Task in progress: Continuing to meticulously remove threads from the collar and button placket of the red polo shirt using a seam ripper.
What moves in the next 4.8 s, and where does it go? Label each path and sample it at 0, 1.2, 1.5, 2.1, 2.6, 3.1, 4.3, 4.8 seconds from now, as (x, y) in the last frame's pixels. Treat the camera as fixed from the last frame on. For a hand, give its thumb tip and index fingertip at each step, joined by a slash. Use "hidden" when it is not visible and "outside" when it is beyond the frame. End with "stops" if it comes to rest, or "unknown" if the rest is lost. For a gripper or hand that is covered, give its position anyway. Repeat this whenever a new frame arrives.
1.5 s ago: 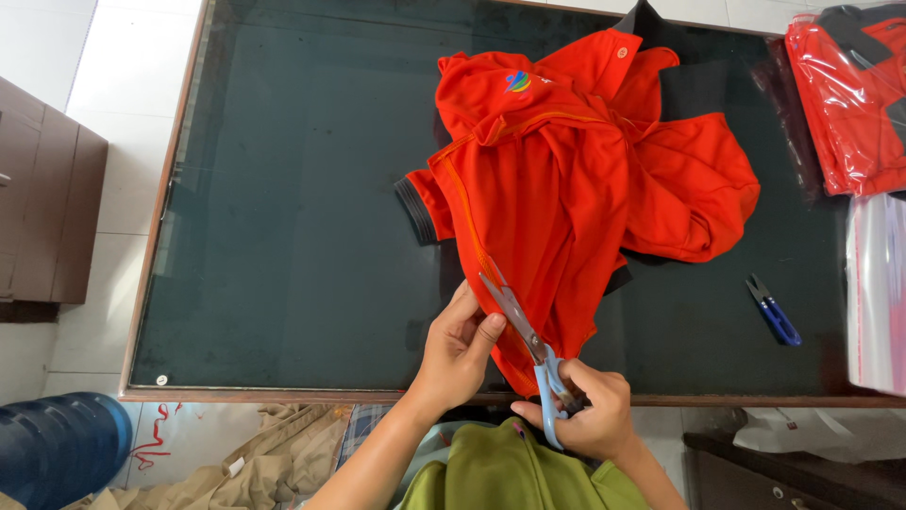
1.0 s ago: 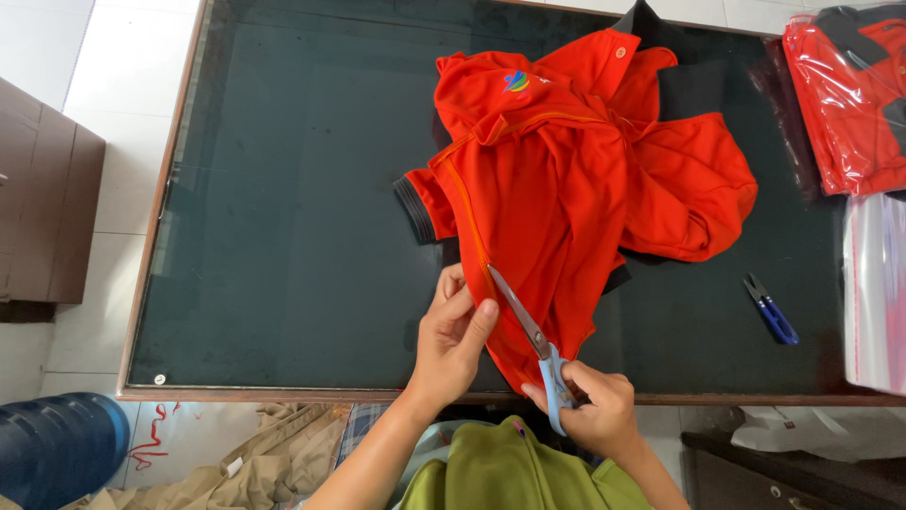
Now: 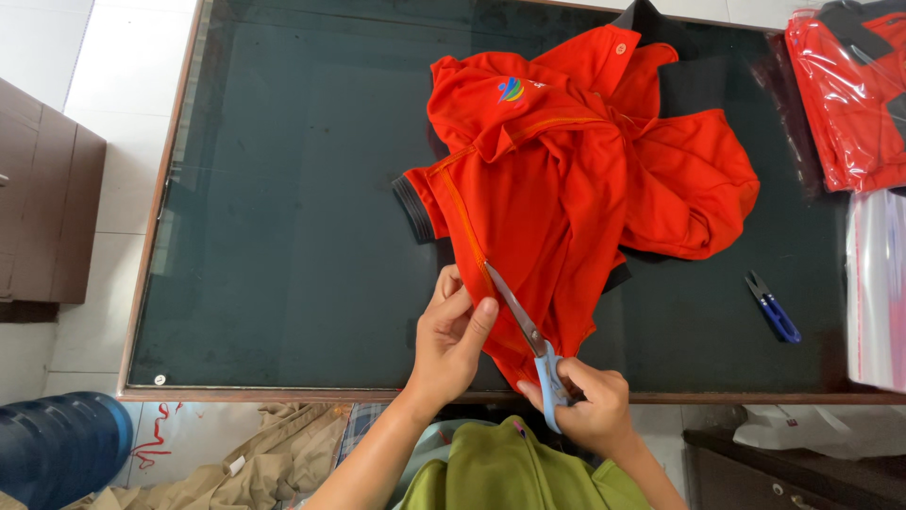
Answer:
scissors with light blue handles: (538, 341) (541, 350) (581, 276) (704, 397) (735, 407) (550, 347) (548, 360) (549, 359)
left hand: (493, 309)/(501, 321) (501, 321)/(514, 321) (502, 339)/(490, 289) (484, 318)/(488, 289) (501, 319)/(503, 287) (500, 315)/(505, 288) (497, 321)/(504, 300) (499, 322)/(509, 314)
right hand: (522, 394)/(571, 404) (525, 419)/(554, 400) (515, 335)/(540, 307) (646, 477)/(677, 468) (696, 493)/(703, 463) (536, 414)/(579, 405) (536, 423)/(581, 421) (543, 413)/(585, 424)

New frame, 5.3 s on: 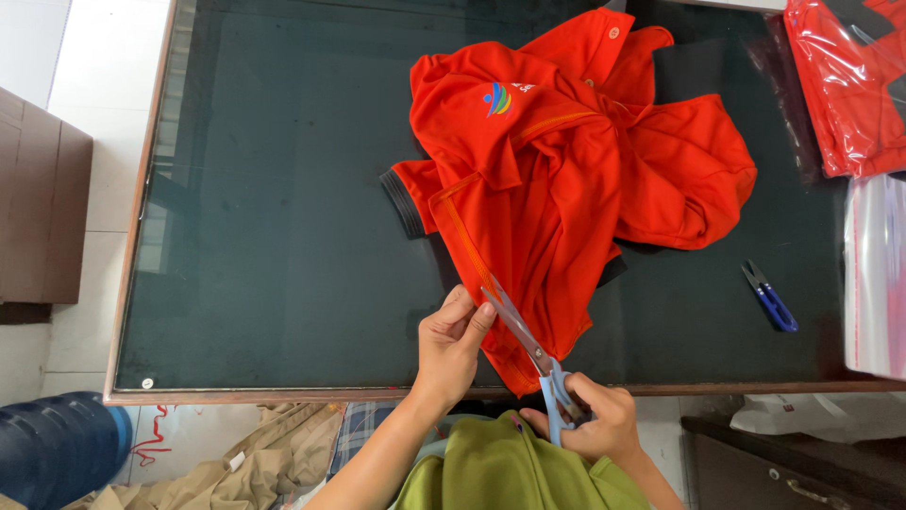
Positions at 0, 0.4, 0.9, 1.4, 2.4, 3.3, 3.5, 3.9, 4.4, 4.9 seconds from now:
scissors with light blue handles: (539, 354) (536, 345) (540, 342) (537, 344) (534, 345) (536, 335) stops
left hand: (492, 314)/(501, 295) (495, 317)/(500, 286) (495, 314)/(504, 296) (494, 311)/(504, 284) (491, 303)/(503, 307) (497, 313)/(512, 300) (490, 300)/(507, 293) (493, 302)/(506, 276) (493, 304)/(507, 300) (491, 301)/(507, 287)
right hand: (521, 421)/(570, 415) (519, 413)/(569, 407) (539, 390)/(576, 411) (517, 411)/(567, 405) (520, 408)/(563, 411) (528, 388)/(567, 398) (529, 388)/(569, 399) (517, 398)/(568, 402) (531, 381)/(572, 394) (519, 394)/(573, 395)

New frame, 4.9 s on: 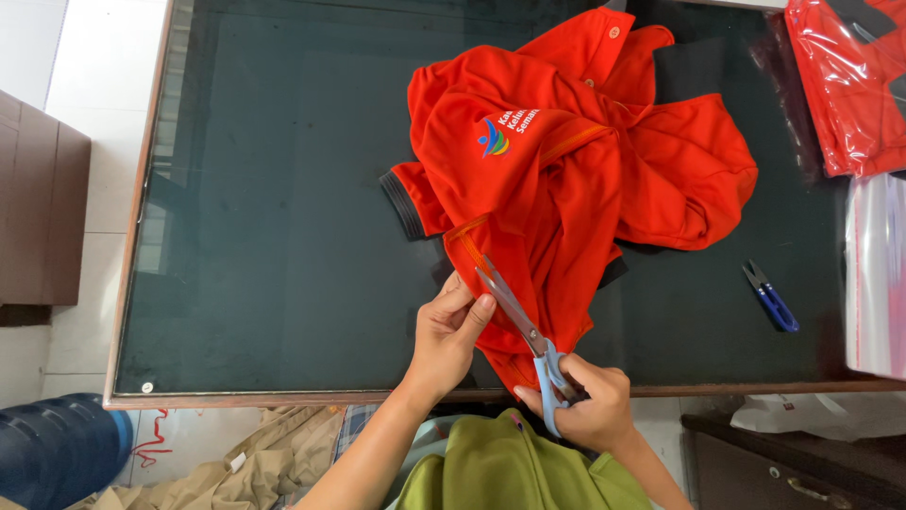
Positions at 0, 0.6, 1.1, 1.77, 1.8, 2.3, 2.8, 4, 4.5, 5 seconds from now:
red polo shirt: (561, 177) (560, 178) (560, 180) (559, 187) (559, 187) (558, 196) (563, 196) hidden (608, 241) (592, 176)
scissors with light blue handles: (534, 337) (534, 337) (535, 335) (666, 330) (656, 332) (595, 366) (837, 356) (689, 339) outside outside
left hand: (490, 306)/(505, 291) (494, 312)/(507, 310) (492, 314)/(507, 305) (393, 289)/(372, 258) (408, 290)/(398, 261) (399, 358)/(414, 366) (485, 366)/(497, 363) unknown
right hand: (519, 397)/(572, 399) (516, 395)/(566, 397) (527, 383)/(566, 395) (599, 385)/(606, 375) (584, 381)/(597, 371) (596, 410)/(607, 406) (743, 428)/(758, 405) (628, 394)/(654, 367) outside outside

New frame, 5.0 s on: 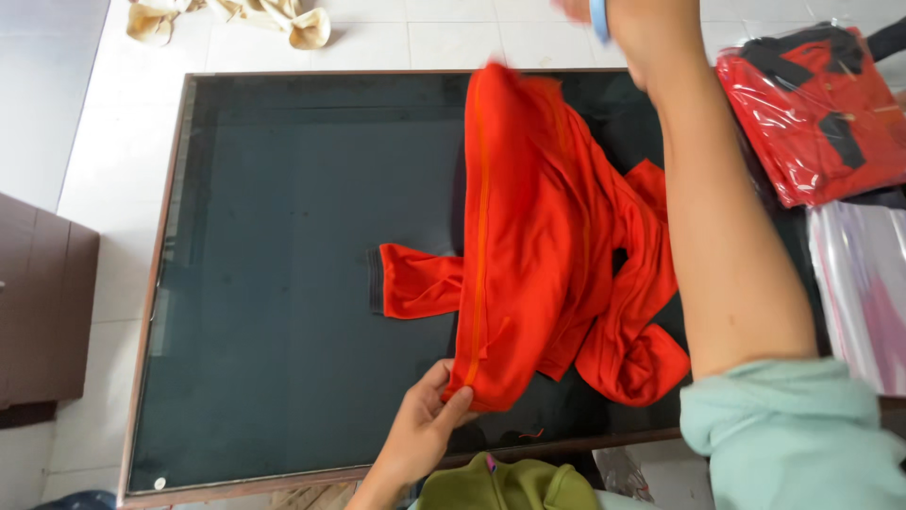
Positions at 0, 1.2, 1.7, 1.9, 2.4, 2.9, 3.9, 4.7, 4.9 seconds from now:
red polo shirt: (552, 248) (571, 256) (568, 275) (600, 295) (604, 296) (573, 244) (531, 279) (540, 296) (538, 297)
scissors with light blue handles: (600, 17) (601, 375) outside outside (849, 436) (747, 377) (568, 404) (617, 439) (610, 483)
left hand: (470, 392)/(480, 387) (542, 418)/(546, 426) (441, 192)/(474, 185) (457, 171)/(478, 196) (490, 233)/(511, 228) outside (505, 415)/(508, 419) (535, 457)/(541, 442) (538, 456)/(544, 446)
right hand: (550, 35)/outside (551, 440)/(573, 428) (719, 502)/(718, 509) outside (749, 411)/(760, 426) (679, 447)/(700, 411) (547, 478)/(555, 452) outside/(619, 499) outside

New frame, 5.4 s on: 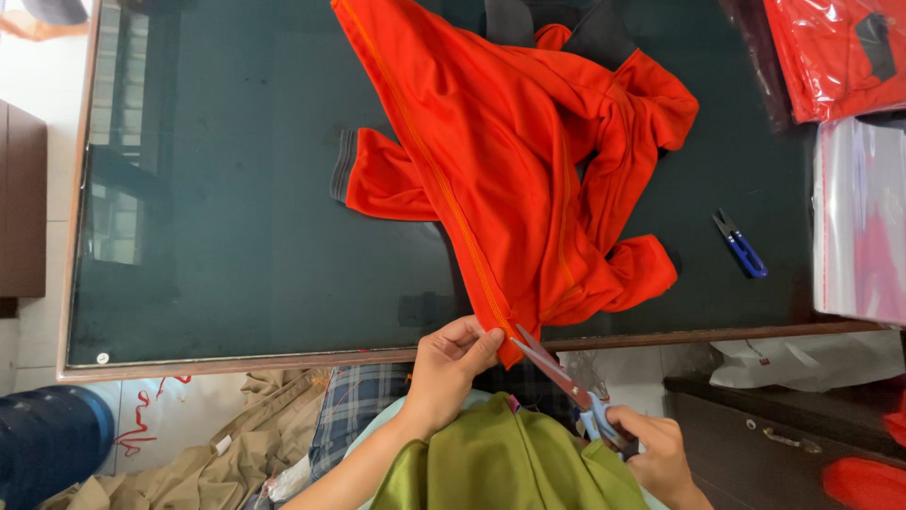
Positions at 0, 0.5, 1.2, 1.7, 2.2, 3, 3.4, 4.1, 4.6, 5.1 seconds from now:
scissors with light blue handles: (578, 392) (589, 403) (596, 396) (589, 397) (586, 403) (572, 390) (568, 385) (564, 387) (561, 387) (547, 378)
left hand: (500, 340)/(501, 350) (509, 351)/(521, 352) (508, 355)/(509, 364) (508, 356)/(509, 365) (513, 360)/(517, 362) (517, 362)/(523, 334) (521, 366)/(523, 329) (521, 365)/(518, 325) (504, 348)/(516, 337) (499, 350)/(511, 325)
right hand: (613, 442)/(614, 441) (589, 457)/(618, 445) (610, 438)/(634, 434) (592, 443)/(622, 447) (592, 451)/(618, 446) (587, 446)/(614, 445) (595, 440)/(611, 443) (618, 456)/(609, 446) (584, 438)/(602, 447) (604, 415)/(586, 431)

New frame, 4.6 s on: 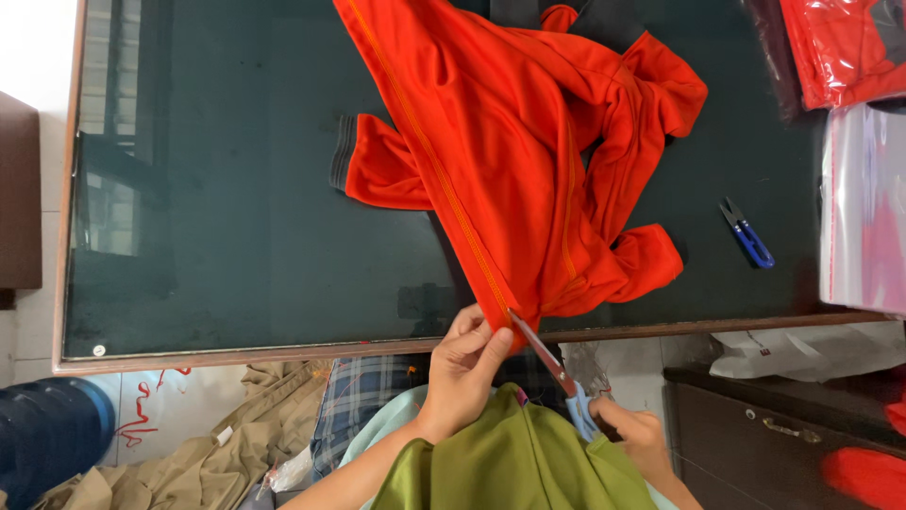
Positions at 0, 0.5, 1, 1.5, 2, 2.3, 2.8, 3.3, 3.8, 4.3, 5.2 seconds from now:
red polo shirt: (520, 156) (518, 157) (517, 158) (516, 154) (510, 156) (509, 155) (509, 149) (511, 149) (513, 147) (506, 144) (494, 142)
scissors with light blue handles: (563, 380) (549, 371) (549, 368) (543, 367) (534, 355) (536, 351) (526, 340) (525, 337) (519, 327) (513, 316) (500, 298)
left hand: (507, 341)/(519, 330) (502, 343)/(514, 318) (504, 344)/(517, 324) (489, 326)/(505, 318) (487, 330)/(501, 309) (487, 327)/(501, 319) (474, 312)/(490, 291) (475, 312)/(490, 284) (464, 288)/(482, 268) (461, 285)/(476, 266) (451, 271)/(466, 245)
right hand: (587, 431)/(605, 440) (607, 408)/(589, 423) (600, 410)/(585, 418) (579, 402)/(572, 417) (561, 402)/(573, 411) (547, 398)/(567, 405) (554, 397)/(570, 396) (541, 389)/(563, 390) (530, 386)/(563, 387) (514, 366)/(546, 379) (491, 358)/(523, 359)

